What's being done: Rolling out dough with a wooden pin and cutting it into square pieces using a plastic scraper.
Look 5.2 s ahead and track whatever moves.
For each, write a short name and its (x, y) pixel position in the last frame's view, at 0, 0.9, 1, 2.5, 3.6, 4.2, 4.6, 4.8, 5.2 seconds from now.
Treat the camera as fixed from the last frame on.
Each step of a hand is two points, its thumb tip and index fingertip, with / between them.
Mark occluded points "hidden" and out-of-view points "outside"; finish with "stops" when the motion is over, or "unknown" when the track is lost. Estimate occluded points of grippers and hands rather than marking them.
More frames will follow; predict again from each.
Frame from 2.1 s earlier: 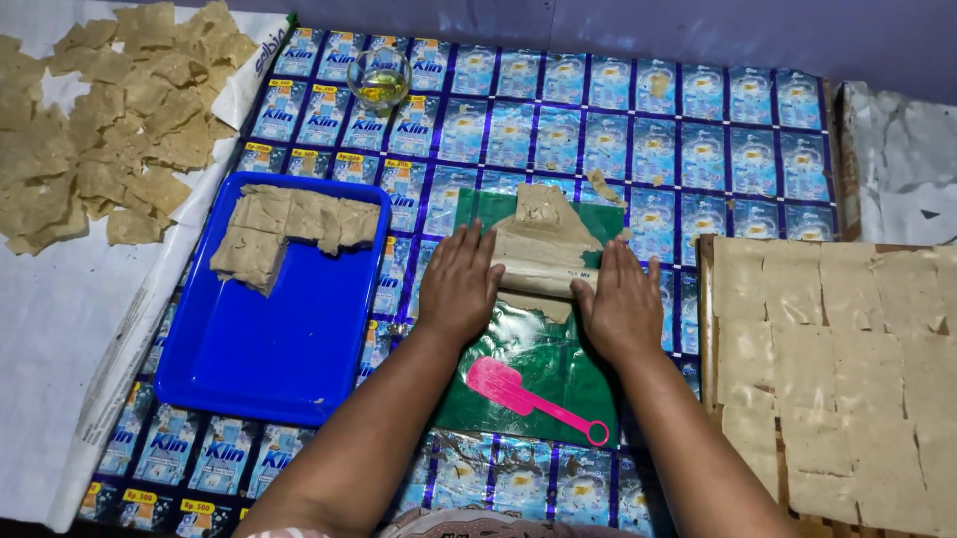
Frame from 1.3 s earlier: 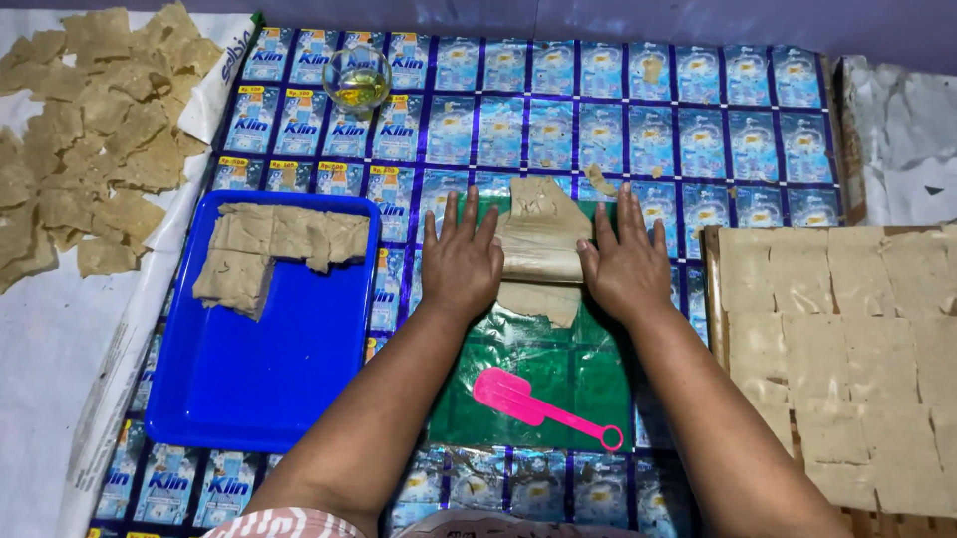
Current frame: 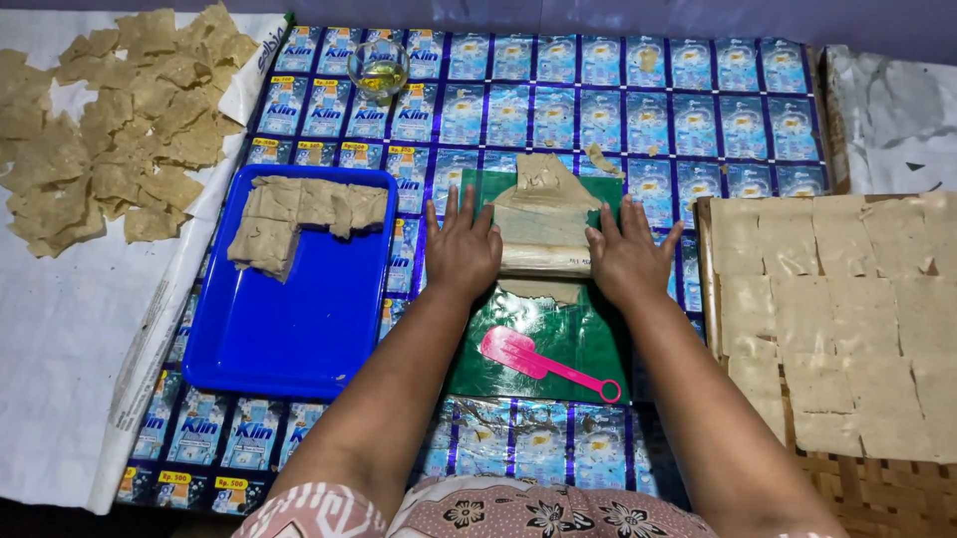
wooden rolling pin: (544, 260) (541, 269) (543, 279) (540, 203) (527, 283) (412, 231) (412, 225) stops
pink plastic scraper: (544, 365) (544, 365) (544, 365) (544, 365) (537, 382) (672, 245) (664, 219) (653, 215) (629, 213)
left hand: (497, 229)/(490, 199) (497, 258)/(485, 222) (494, 280)/(482, 242) (499, 138)/(472, 89) (496, 315)/(475, 275) (424, 291)/(408, 254) (422, 295)/(418, 260) stops
right hand: (595, 234)/(607, 206) (585, 263)/(615, 224) (585, 288)/(617, 243) (581, 128)/(605, 94) (547, 395)/(542, 369) (647, 249)/(654, 246) (637, 221)/(647, 222) (624, 218)/(637, 221) (596, 217)/(614, 218)

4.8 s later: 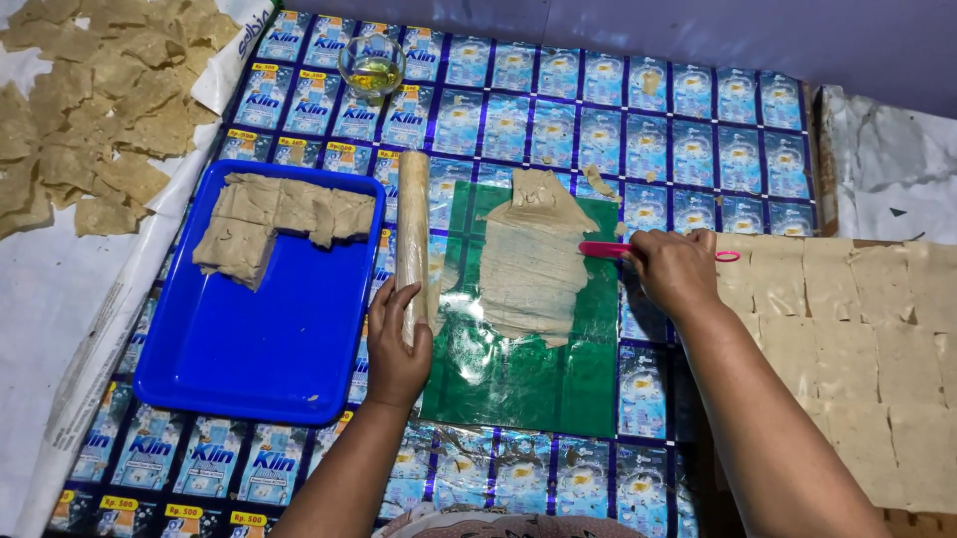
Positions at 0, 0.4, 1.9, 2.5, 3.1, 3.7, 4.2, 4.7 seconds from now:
pink plastic scraper: (655, 253) (630, 249) (624, 305) (629, 340) (570, 331) (591, 410) (563, 413) (562, 376)
right hand: (625, 253)/(638, 257) (599, 250)/(615, 253) (595, 308)/(612, 307) (601, 338)/(615, 341) (545, 334)/(558, 334) (586, 384)/(601, 386) (558, 388)/(573, 388) (559, 353)/(575, 353)

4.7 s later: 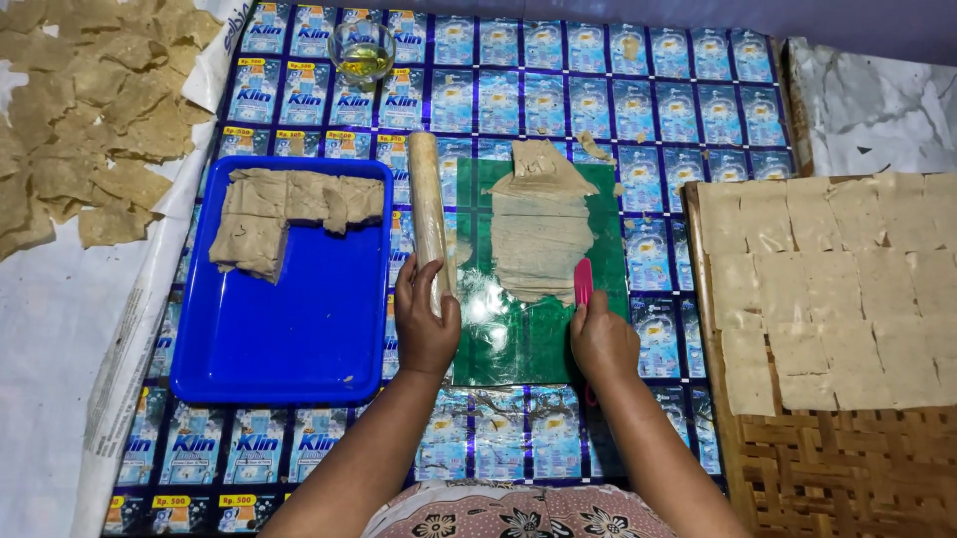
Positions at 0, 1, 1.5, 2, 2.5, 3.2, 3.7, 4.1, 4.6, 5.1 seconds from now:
pink plastic scraper: (586, 326) (580, 271) (541, 354) (536, 333) (536, 295) (572, 272) (632, 354) (631, 250) (625, 237) (558, 358)
narrow dough trimming: hidden hidden (580, 245) (580, 245) (580, 245) (580, 245) (580, 245) (577, 226) (556, 200) (556, 200)
right hand: (580, 305)/(594, 305) (575, 250)/(589, 251) (532, 333)/(546, 334) (531, 310)/(544, 310) (529, 272)/(545, 273) (567, 251)/(580, 250) (597, 345)/(597, 312) (600, 244)/(591, 224) (614, 226)/(629, 219) (552, 349)/(563, 346)

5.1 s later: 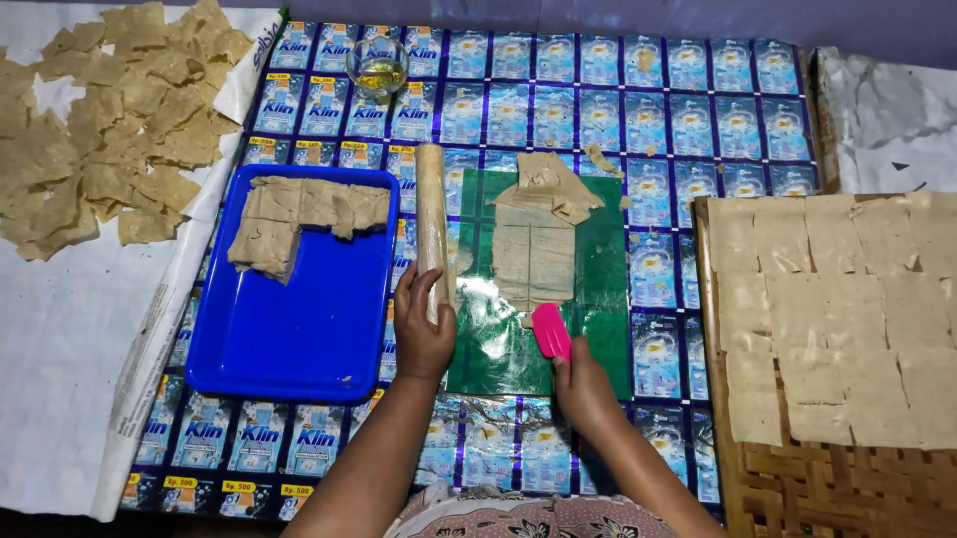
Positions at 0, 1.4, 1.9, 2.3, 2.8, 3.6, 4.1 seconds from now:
pink plastic scraper: (565, 366) (656, 245) (621, 216) (619, 175) (638, 242) (602, 262) (616, 278)
left hand: (441, 304)/(437, 270) (439, 303)/(435, 271) (437, 303)/(435, 271) (436, 304)/(434, 271) (440, 302)/(436, 268) (520, 247)/(535, 250) (521, 245)/(533, 250)
right hand: (559, 357)/(570, 354) (646, 244)/(643, 233) (606, 223)/(603, 216) (596, 175)/(594, 163) (621, 221)/(630, 220) (587, 252)/(597, 254) (610, 275)/(607, 256)

